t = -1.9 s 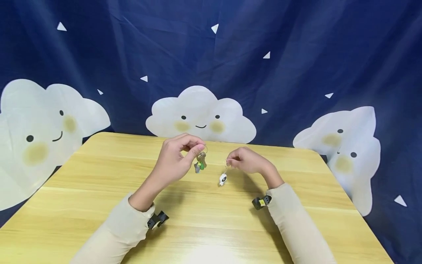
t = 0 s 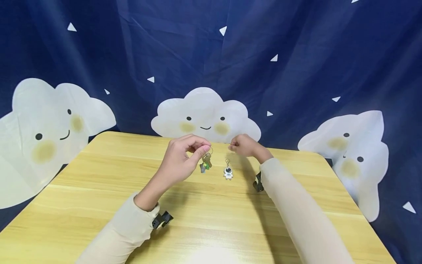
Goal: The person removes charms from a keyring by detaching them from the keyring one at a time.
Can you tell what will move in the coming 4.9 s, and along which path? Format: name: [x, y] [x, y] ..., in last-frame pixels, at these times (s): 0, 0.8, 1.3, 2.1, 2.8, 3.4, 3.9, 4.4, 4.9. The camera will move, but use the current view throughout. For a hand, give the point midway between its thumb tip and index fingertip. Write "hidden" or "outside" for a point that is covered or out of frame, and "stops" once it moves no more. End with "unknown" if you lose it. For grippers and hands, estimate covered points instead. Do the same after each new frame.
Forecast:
small gray charm: [202, 168] [200, 165] [200, 164] [205, 165] [210, 172] [205, 167] [209, 166] [211, 167] [213, 164]
right hand: [231, 150] [212, 158] [205, 155] [215, 153] [213, 156] [210, 159] [208, 157] [205, 160] [211, 156]

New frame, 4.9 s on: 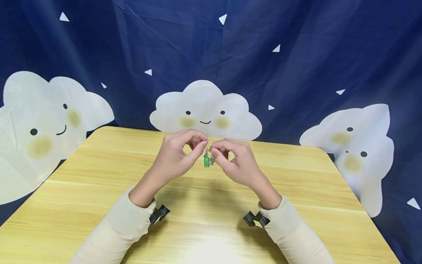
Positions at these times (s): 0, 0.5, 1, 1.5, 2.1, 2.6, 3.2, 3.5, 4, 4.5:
small gray charm: [212, 161] [212, 162] [213, 163] [215, 165] [217, 164] [223, 168] [222, 171] [223, 172] [221, 169] [223, 174]
keyring with key and green charm: [207, 156] [207, 160] [207, 161] [209, 158] [210, 161] [213, 163] [212, 165] [213, 170] stops
left hand: [205, 142] [205, 147] [207, 148] [206, 145] [209, 149] [210, 155] [211, 156] [213, 161] stops
right hand: [210, 152] [212, 153] [213, 155] [213, 156] [216, 155] [222, 161] [220, 162] stops

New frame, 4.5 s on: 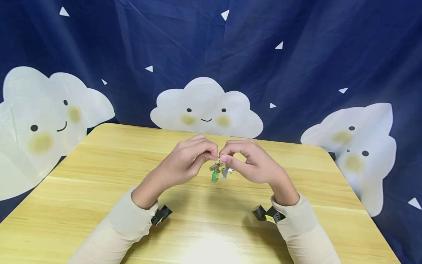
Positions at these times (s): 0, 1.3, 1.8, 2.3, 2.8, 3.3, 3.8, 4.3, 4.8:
small gray charm: [225, 172] [225, 165] [225, 164] [222, 163] stops
keyring with key and green charm: [216, 169] [217, 162] [217, 161] [212, 154] [214, 154] [212, 158] stops
left hand: [214, 158] [218, 159] [215, 156] [213, 147] [214, 145] [214, 148] [215, 146] [213, 150] [213, 149]
right hand: [220, 163] [223, 155] [225, 153] [220, 155] stops

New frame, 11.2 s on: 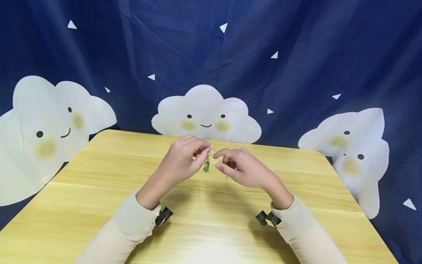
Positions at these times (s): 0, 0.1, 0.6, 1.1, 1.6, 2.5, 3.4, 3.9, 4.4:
keyring with key and green charm: [208, 161] [208, 163] [211, 164] [219, 163] [219, 166] [214, 163] [218, 165] stops
left hand: [208, 150] [208, 151] [211, 155] [214, 154] [214, 158] [211, 154] [214, 153] [213, 152] [212, 156]
right hand: [214, 163] [214, 162] [215, 163] [225, 158] [224, 160] [220, 158] [220, 159] [218, 164] [222, 163]

